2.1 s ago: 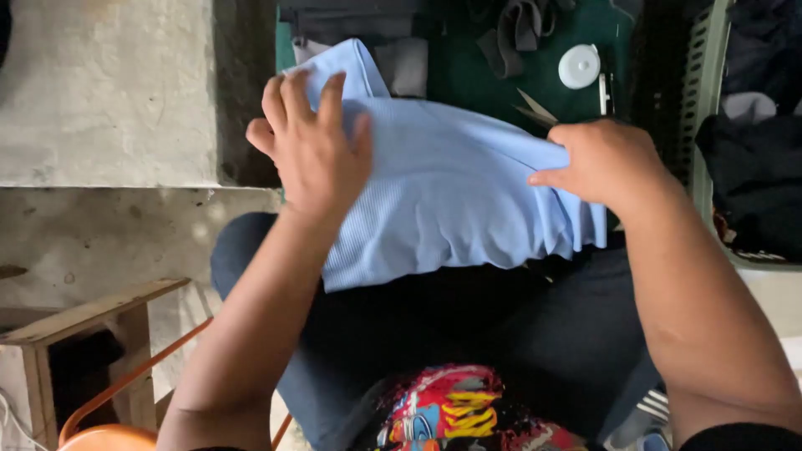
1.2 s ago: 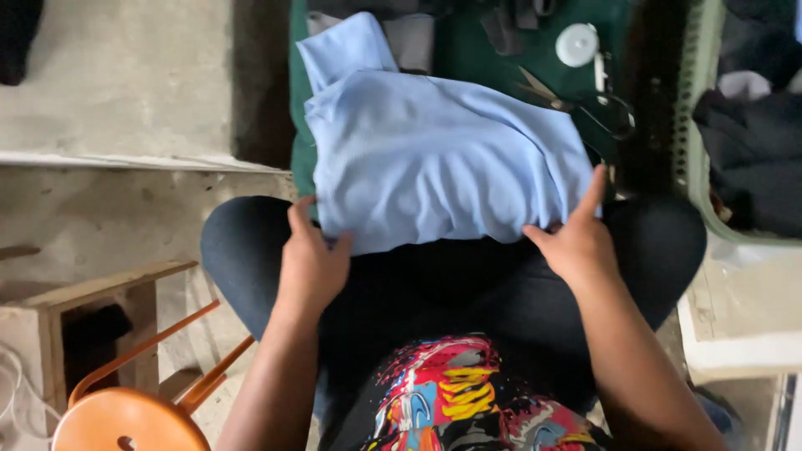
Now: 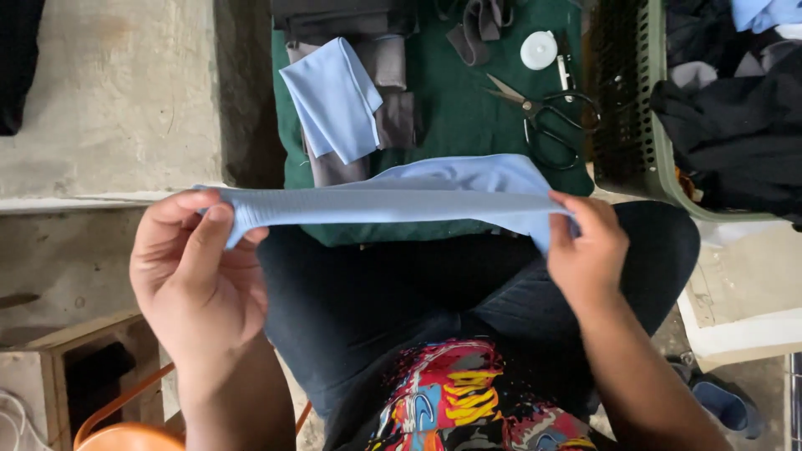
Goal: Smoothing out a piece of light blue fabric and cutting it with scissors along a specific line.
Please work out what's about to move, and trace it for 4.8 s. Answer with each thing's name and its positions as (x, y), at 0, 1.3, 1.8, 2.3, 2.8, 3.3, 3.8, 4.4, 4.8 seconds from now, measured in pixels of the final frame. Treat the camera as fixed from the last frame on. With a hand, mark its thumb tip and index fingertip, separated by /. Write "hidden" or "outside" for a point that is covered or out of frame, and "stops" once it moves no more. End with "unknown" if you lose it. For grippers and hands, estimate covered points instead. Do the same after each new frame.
large light blue ribbed fabric: (407, 200) (422, 79) (431, 155) (432, 159) (437, 155) (417, 153) (416, 148) (425, 140) (443, 145)
black-handled scissors: (541, 110) (541, 110) (541, 110) (541, 110) (541, 110) (541, 110) (541, 110) (575, 114) (596, 117)
left hand: (218, 209)/(210, 201) (314, 195)/(285, 207) (300, 225)/(300, 216) (342, 206)/(296, 169) (307, 117)/(294, 118) (290, 94)/(284, 91) (296, 87)/(293, 88) (475, 197)/(459, 136) (498, 208)/(486, 149)
right hand: (558, 211)/(553, 195) (586, 148)/(597, 152) (575, 213)/(562, 202) (541, 243)/(553, 229) (467, 174)/(474, 161) (359, 88)/(365, 67) (369, 75)/(375, 71) (576, 120)/(597, 105) (576, 139)/(595, 121)

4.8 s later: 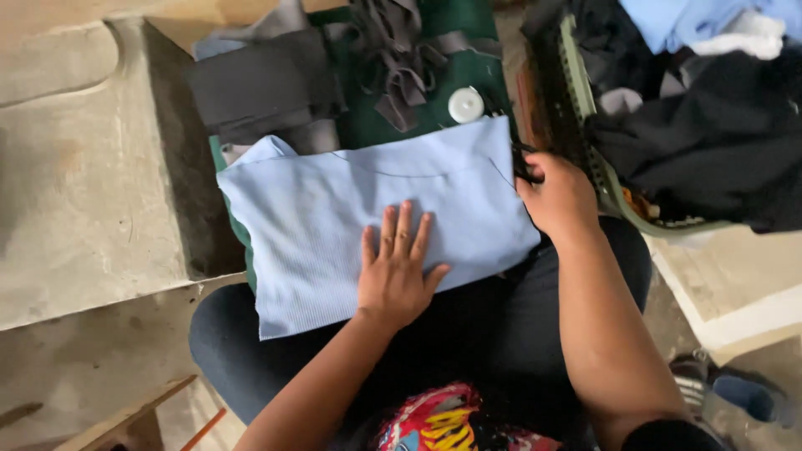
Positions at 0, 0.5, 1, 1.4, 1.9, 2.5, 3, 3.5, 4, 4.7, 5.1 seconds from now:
black-handled scissors: (526, 160) (540, 159) (421, 240) (366, 227) (367, 228) (367, 228) (367, 228) (368, 227) (369, 225) (422, 236) (404, 223)
left hand: (450, 269)/(426, 214) (447, 264)/(424, 216) (439, 255)/(440, 222) (374, 245)/(385, 205) (378, 244)/(391, 203) (377, 246)/(391, 203) (378, 246)/(391, 205) (378, 243)/(391, 206) (378, 240)/(393, 203) (437, 249)/(451, 234) (413, 234)/(428, 210)
right hand: (515, 183)/(529, 162) (558, 158)/(571, 153) (458, 246)/(455, 234) (518, 234)/(532, 234) (500, 223)/(516, 227) (497, 210)/(510, 201) (527, 210)/(544, 193) (506, 241)/(538, 234) (511, 265)/(527, 245) (513, 175)/(537, 162) (507, 172)/(527, 164)

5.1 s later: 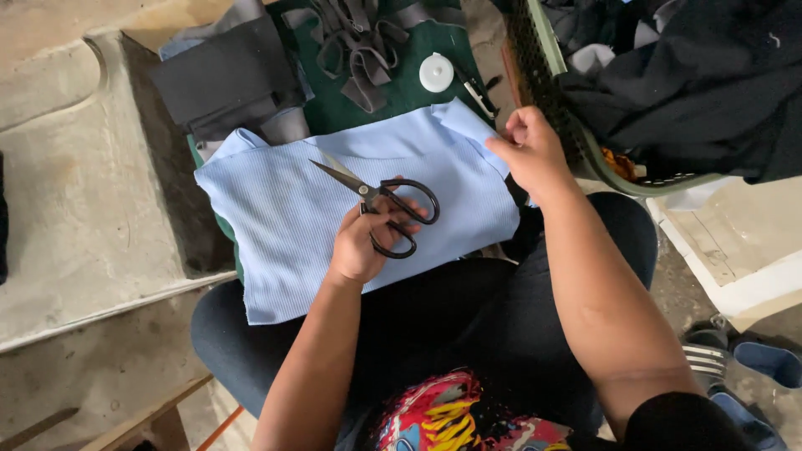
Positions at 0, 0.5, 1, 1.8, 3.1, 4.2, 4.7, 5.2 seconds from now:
large light blue ribbed fabric: (360, 204) (362, 203) (363, 203) (376, 204) (369, 207) (372, 205) (364, 201) (355, 202)
black-handled scissors: (381, 203) (377, 200) (378, 201) (506, 253) (540, 221) (554, 231) (551, 242) (548, 253)
left hand: (389, 214)/(404, 188) (382, 215)/(400, 179) (384, 213)/(400, 184) (498, 268)/(494, 237) (487, 276)/(473, 241) (506, 259)/(512, 239) (476, 252)/(464, 201) (460, 257)/(461, 257)
right hand: (488, 142)/(509, 131) (532, 106)/(555, 93) (513, 130)/(526, 117) (486, 276)/(500, 220) (500, 230)/(531, 204) (540, 214)/(531, 235) (540, 230)/(534, 222) (537, 244)/(527, 236)

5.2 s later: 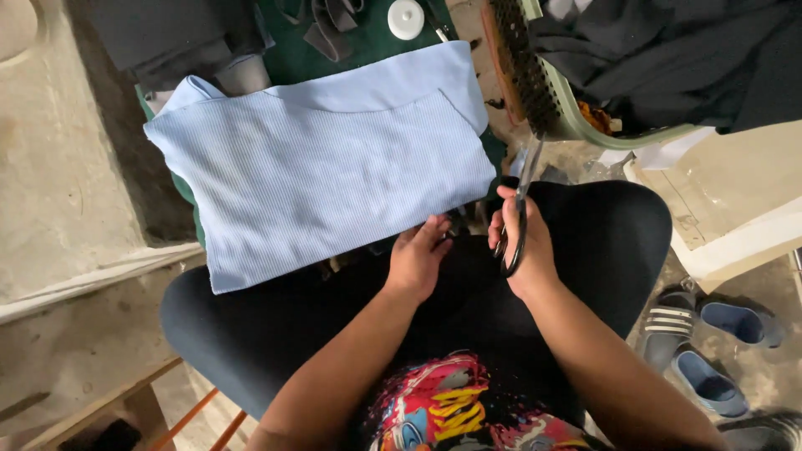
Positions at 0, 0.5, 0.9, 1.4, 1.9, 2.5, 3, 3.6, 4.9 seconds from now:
black-handled scissors: (520, 207) (525, 193) (512, 178) (525, 178) (522, 168) (500, 286) (492, 281) (491, 275) (486, 265)
left hand: (433, 216)/(435, 218) (443, 203)/(442, 215) (441, 214)/(444, 224) (441, 203)/(449, 216) (445, 204)/(448, 213) (466, 211)/(463, 218) (471, 218)/(466, 225) (468, 215)/(457, 226) (472, 217)/(464, 225)
right hand: (509, 197)/(500, 191) (518, 175)/(504, 176) (473, 178)/(500, 167) (491, 188)/(498, 163) (496, 186)/(492, 152) (479, 277)/(476, 278) (465, 275)/(469, 276) (459, 270)/(469, 271) (445, 264)/(466, 262)

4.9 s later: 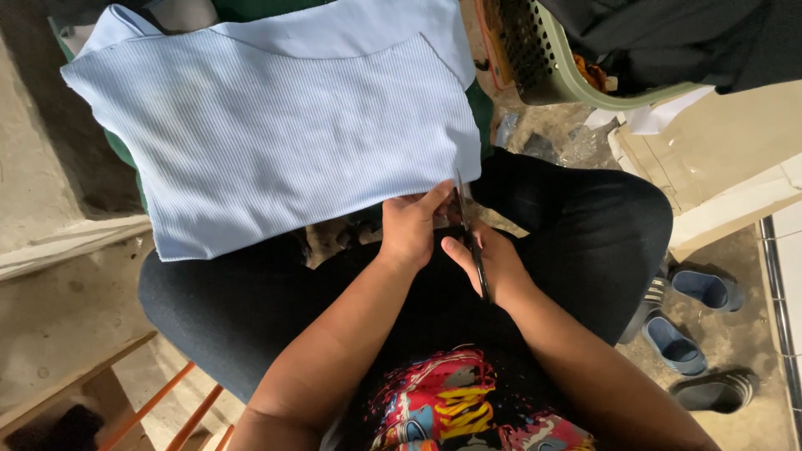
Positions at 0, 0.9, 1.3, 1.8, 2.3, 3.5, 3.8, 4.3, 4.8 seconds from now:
right hand: (426, 235)/(447, 233) (432, 223)/(452, 240) (433, 227)/(457, 242) (433, 231)/(462, 246) (436, 234)/(462, 246) (434, 233)/(461, 251) (433, 235)/(459, 251) (436, 231)/(458, 253) (455, 239)/(454, 268)

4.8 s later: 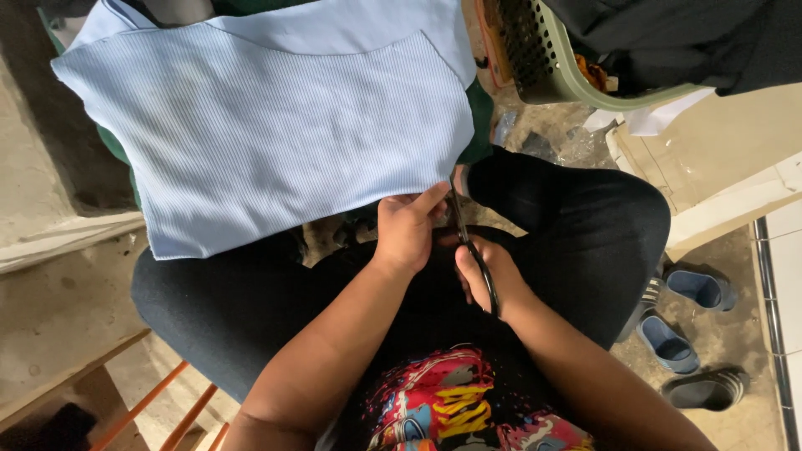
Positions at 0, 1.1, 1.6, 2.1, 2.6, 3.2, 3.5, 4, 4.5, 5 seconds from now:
black-handled scissors: (467, 243) (465, 227) (470, 235) (476, 252) (497, 186) (524, 168) (524, 177) (486, 243) (479, 246) (472, 239)
left hand: (448, 182)/(437, 194) (449, 185)/(436, 204) (449, 175)/(439, 190) (422, 175)/(423, 203) (429, 161)/(422, 190) (444, 167)/(436, 177) (445, 167)/(440, 179) (440, 163)/(438, 190) (439, 166)/(435, 178) (442, 161)/(439, 176)
right hand: (455, 240)/(454, 269) (441, 229)/(451, 256) (461, 232)/(450, 241) (460, 244)/(454, 264) (466, 167)/(477, 171) (475, 169)/(513, 144) (481, 168)/(514, 155) (484, 240)/(455, 241) (465, 247)/(452, 248) (450, 239)/(451, 233)

